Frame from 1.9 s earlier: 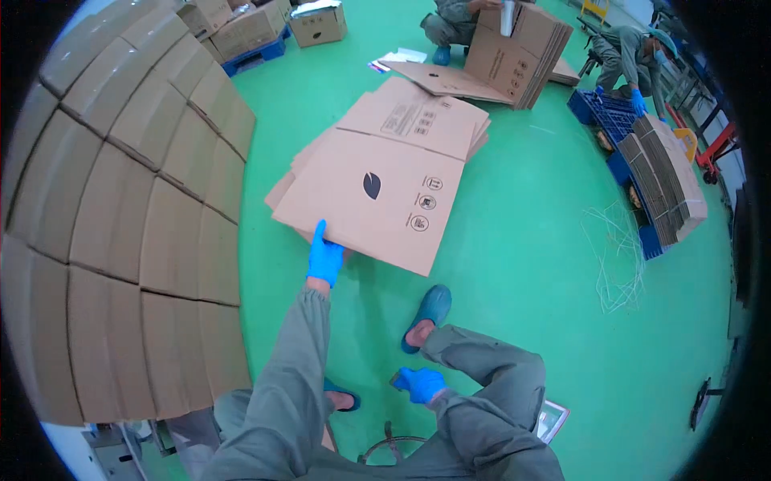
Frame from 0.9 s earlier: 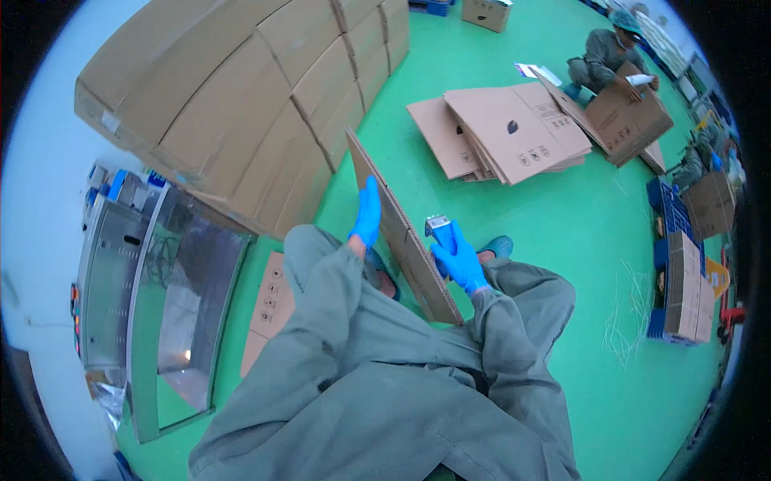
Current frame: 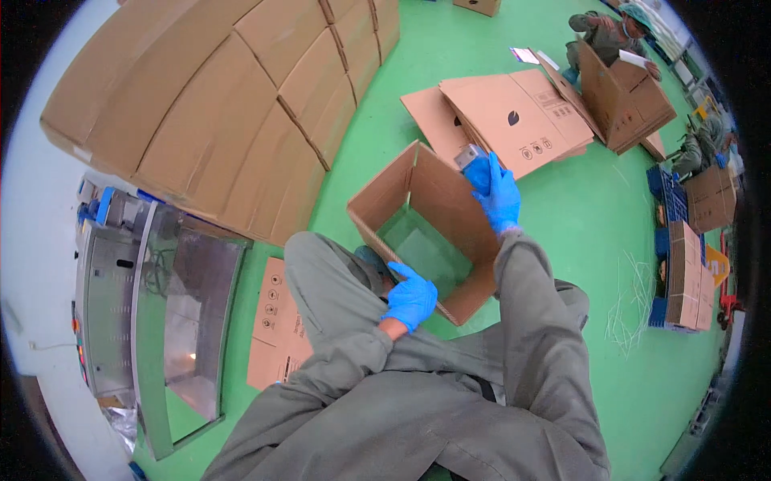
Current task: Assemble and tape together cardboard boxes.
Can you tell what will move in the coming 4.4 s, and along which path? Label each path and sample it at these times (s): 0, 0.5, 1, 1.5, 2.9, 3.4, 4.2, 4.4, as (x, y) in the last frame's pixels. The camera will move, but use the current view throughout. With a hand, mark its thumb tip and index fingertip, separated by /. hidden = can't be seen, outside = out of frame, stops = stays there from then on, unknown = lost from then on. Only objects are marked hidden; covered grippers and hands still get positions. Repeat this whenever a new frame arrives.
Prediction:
blue handheld tape dispenser: (476, 168) (427, 220) (433, 222) (498, 166) (442, 232) (489, 248) (475, 235) (441, 234)
left hand: (423, 281)/(389, 261) (419, 284)/(379, 267) (408, 238)/(364, 185) (426, 274)/(393, 216) (427, 211)/(421, 183) (393, 182)/(376, 186) (400, 182)/(382, 190) (401, 183)/(382, 182)
right hand: (485, 191)/(498, 155) (428, 236)/(441, 210) (429, 230)/(446, 214) (495, 182)/(513, 169) (450, 254)/(449, 217) (490, 257)/(512, 232) (482, 250)/(499, 218) (447, 255)/(449, 218)

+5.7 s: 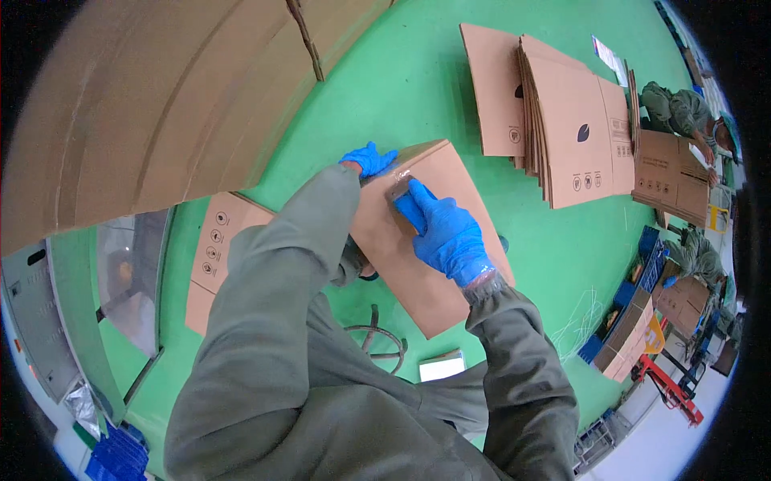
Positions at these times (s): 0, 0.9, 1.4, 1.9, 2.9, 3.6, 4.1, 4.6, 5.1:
brown cardboard box: (428, 238) (436, 240) (434, 241) (449, 258) hidden hidden hidden hidden hidden
brown cardboard box: (219, 259) (219, 259) (219, 259) (219, 259) (219, 259) (219, 259) (219, 259) (219, 259) (247, 282)
blue handheld tape dispenser: (410, 202) (476, 322) (455, 307) hidden hidden hidden (431, 294) (443, 284) (439, 319)
left hand: (387, 152)/(373, 156) (426, 152)/(389, 161) (423, 145)/(383, 149) (426, 220)/(406, 186) unknown
right hand: (423, 236)/(419, 187) (480, 345)/(480, 316) (453, 314)/(453, 295) (413, 303)/(419, 292) (415, 293)/(418, 260) (417, 304)/(415, 272) (433, 310)/(431, 277) (432, 299)/(428, 277) (429, 335)/(445, 304)

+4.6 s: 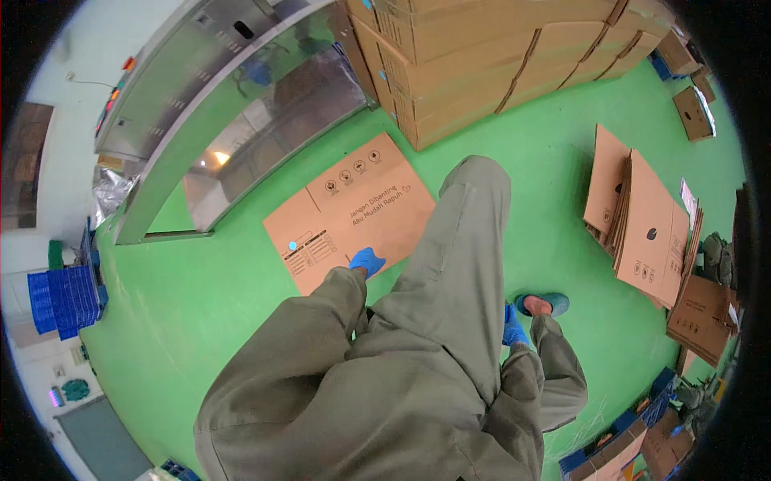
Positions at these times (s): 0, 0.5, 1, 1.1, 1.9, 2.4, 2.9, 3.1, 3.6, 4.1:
brown cardboard box: (349, 216) (380, 197) (389, 191) (388, 192) (389, 182) (398, 182) (363, 201) (430, 190) (642, 233) (599, 329)
blue handheld tape dispenser: (508, 317) (497, 339) (497, 333) (497, 334) (496, 345) (508, 333) (504, 311) (511, 308) (554, 307) (566, 343)
left hand: (387, 260)/(376, 259) (406, 258)/(407, 231) (403, 248)/(408, 229) (401, 247)/(402, 228) (409, 250)/(392, 217) (398, 243)/(397, 217) (344, 171)/(344, 164) (391, 136)/(389, 128) (635, 164)/(638, 162) (598, 190)/(602, 196)
right hand: (493, 326)/(500, 305) (484, 347)/(506, 331) (493, 338)/(513, 324) (490, 337)/(511, 323) (485, 355)/(504, 336) (499, 341)/(517, 321) (493, 321)/(509, 299) (497, 320)/(517, 297) (542, 309)/(558, 312) (562, 343)/(581, 351)

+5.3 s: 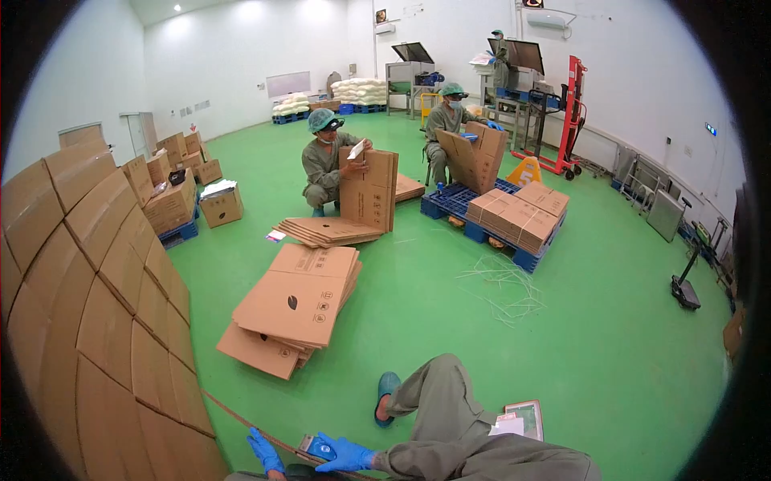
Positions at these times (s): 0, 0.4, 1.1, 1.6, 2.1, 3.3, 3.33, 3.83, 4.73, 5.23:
brown cardboard box: (283, 445) (290, 445) (322, 411) (304, 418) (315, 425) (325, 435) (325, 435) (321, 436) (321, 429) (321, 429)
blue handheld tape dispenser: (317, 449) (322, 444) (324, 352) (330, 421) (307, 428) (335, 364) (336, 365) (342, 403) (330, 407) (315, 420)
left hand: (254, 428)/(243, 436) (258, 424)/(238, 429) (316, 449)/(305, 445) (322, 455)/(292, 458) (303, 452)/(255, 446) (303, 442)/(286, 432) (303, 442)/(287, 432) (325, 450)/(293, 431) (309, 414)/(289, 398) (308, 414)/(289, 396)
right hand: (319, 466)/(321, 432) (323, 460)/(331, 431) (339, 371)/(333, 343) (342, 430)/(334, 402) (308, 442)/(306, 421) (332, 364)/(342, 356) (337, 367)/(346, 362) (344, 409)/(351, 400) (338, 414)/(337, 395) (332, 431)/(311, 410)

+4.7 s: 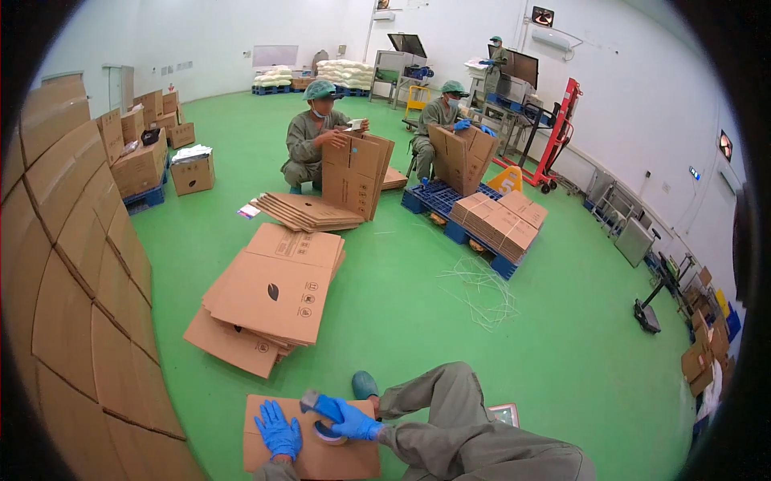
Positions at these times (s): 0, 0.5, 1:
blue handheld tape dispenser: (323, 415) (312, 433) (312, 436)
left hand: (296, 422)/(273, 404) (293, 420)/(272, 400) (294, 405)/(279, 418)
right hand: (332, 422)/(329, 401) (331, 442)/(307, 422) (333, 447)/(306, 424)

